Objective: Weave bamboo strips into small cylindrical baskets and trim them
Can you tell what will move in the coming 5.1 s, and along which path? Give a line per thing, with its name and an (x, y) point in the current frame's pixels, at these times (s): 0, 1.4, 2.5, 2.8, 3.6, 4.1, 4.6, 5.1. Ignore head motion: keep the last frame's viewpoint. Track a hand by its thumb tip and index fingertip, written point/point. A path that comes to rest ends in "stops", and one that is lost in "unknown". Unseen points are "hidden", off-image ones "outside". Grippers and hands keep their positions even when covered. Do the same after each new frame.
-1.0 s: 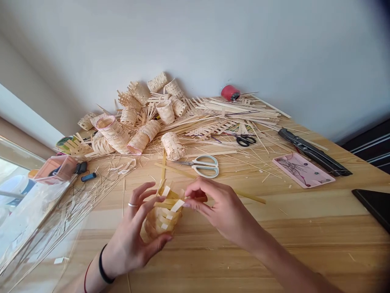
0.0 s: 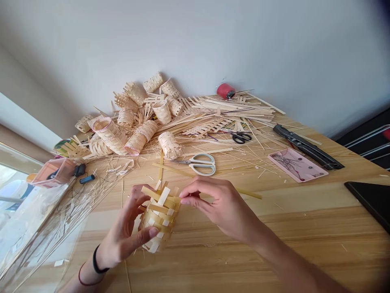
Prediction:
partly woven yellow bamboo basket: (158, 220) (159, 229) (160, 224) (160, 226) (156, 204) (161, 203) (165, 204) (165, 203)
left hand: (155, 228)/(157, 198) (146, 235)/(155, 195) (150, 232)/(155, 197) (152, 236)/(155, 197) (153, 211)/(148, 187) (169, 227)/(151, 189) stops
right hand: (181, 198)/(180, 201) (187, 202)/(180, 204) (183, 207)/(183, 209) (185, 211)/(184, 215) (166, 228)/(169, 181) (167, 226)/(168, 180) (172, 227)/(171, 185) (172, 224)/(167, 185)

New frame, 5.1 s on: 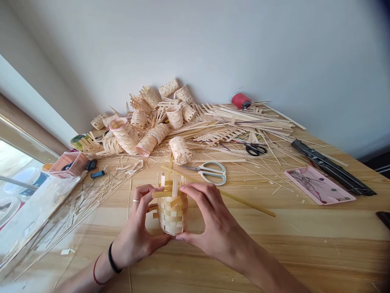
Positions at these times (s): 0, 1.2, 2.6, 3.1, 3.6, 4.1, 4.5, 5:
partly woven yellow bamboo basket: (172, 207) (162, 199) (162, 230) (172, 235) (177, 242) (177, 239) (164, 209) (165, 211)
left hand: (174, 232)/(164, 190) (166, 218)/(161, 186) (171, 275)/(167, 209) (174, 282)/(173, 210) (185, 290)/(181, 215) (183, 282)/(179, 214) (170, 233)/(154, 191) (172, 230)/(161, 192)
right hand: (178, 230)/(178, 189) (193, 216)/(188, 194) (191, 218)/(181, 207) (185, 219)/(180, 214) (184, 217)/(181, 222) (183, 217)/(178, 219) (180, 217)/(181, 202) (178, 213)/(184, 207)

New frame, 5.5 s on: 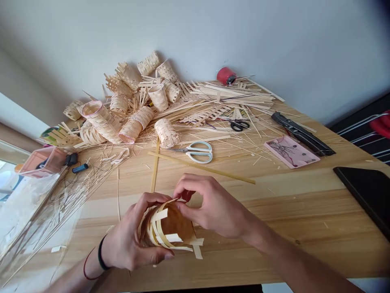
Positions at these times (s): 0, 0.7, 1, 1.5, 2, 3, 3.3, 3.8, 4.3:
partly woven yellow bamboo basket: (167, 226) (168, 225) (167, 219) (153, 192) (149, 199) (149, 197) (143, 197) (151, 208) (153, 202)
left hand: (171, 259)/(169, 202) (164, 252)/(170, 195) (163, 238)/(163, 196) (156, 205)/(142, 176) (162, 209)/(150, 173) (165, 204)/(149, 176) (159, 204)/(144, 181) (156, 202)/(152, 172) (163, 210)/(152, 175)
right hand: (177, 202)/(174, 205) (174, 202)/(172, 207) (174, 195)/(173, 199) (171, 194)/(168, 194) (168, 198)/(166, 200) (168, 200)/(169, 208) (168, 202)/(166, 197) (170, 199)/(165, 203) (169, 199)/(171, 205)

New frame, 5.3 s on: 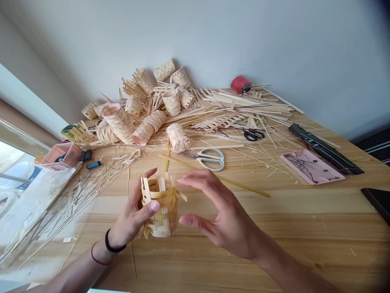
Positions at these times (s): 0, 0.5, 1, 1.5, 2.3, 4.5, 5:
partly woven yellow bamboo basket: (160, 208) (164, 213) (174, 201) (171, 199) (169, 199) hidden hidden
left hand: (157, 199)/(155, 170) (149, 186)/(161, 172) (175, 222)/(169, 180) (167, 214)/(161, 178) (170, 215)/(164, 181) unknown
right hand: (178, 217)/(177, 184) (174, 239)/(166, 185) (179, 222)/(175, 172) (178, 224)/(179, 175) (176, 230)/(176, 177) (185, 125)/(185, 121) (187, 120)/(187, 116)

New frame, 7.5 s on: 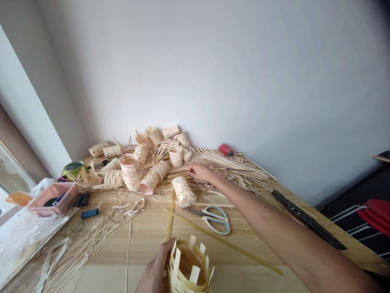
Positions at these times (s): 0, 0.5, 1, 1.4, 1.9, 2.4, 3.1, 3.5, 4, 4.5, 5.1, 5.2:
partly woven yellow bamboo basket: (189, 270) (191, 268) (192, 269) (193, 269) (193, 268) (194, 271) (196, 275) (179, 256) (183, 266) (190, 268) (180, 252) (180, 252)
long yellow bamboo strip: hidden hidden hidden hidden hidden (197, 156) (243, 215) (237, 231) (238, 235) (240, 236) (234, 255) (235, 256)

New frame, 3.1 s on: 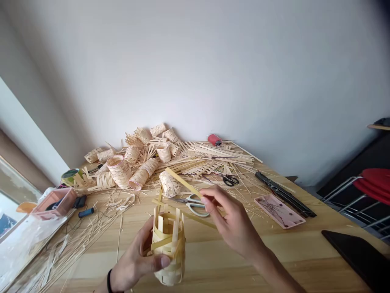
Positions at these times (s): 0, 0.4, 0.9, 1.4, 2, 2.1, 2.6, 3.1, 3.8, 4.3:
partly woven yellow bamboo basket: (168, 248) (160, 237) (164, 245) (169, 245) (162, 235) (162, 235) (168, 244) (160, 230) (163, 235) (161, 240)
long yellow bamboo strip: (203, 195) (202, 210) (201, 212) (202, 213) (195, 228) (197, 229) (197, 226) (208, 221) stops
left hand: (167, 260)/(170, 220) (155, 242)/(154, 210) (163, 258)/(157, 216) (167, 264)/(159, 218) (165, 250)/(148, 213) (165, 250)/(148, 212) (171, 244)/(154, 212) (160, 235)/(144, 201) (164, 243)/(157, 213) (163, 237)/(155, 214)
right hand: (204, 196)/(198, 197) (201, 211)/(192, 206) (202, 215)/(191, 209) (202, 216)/(194, 210) (194, 228)/(184, 225) (193, 229)/(186, 228) (192, 225)/(187, 228) (196, 218)/(192, 222) (191, 221)/(187, 225) (191, 222)/(186, 221)

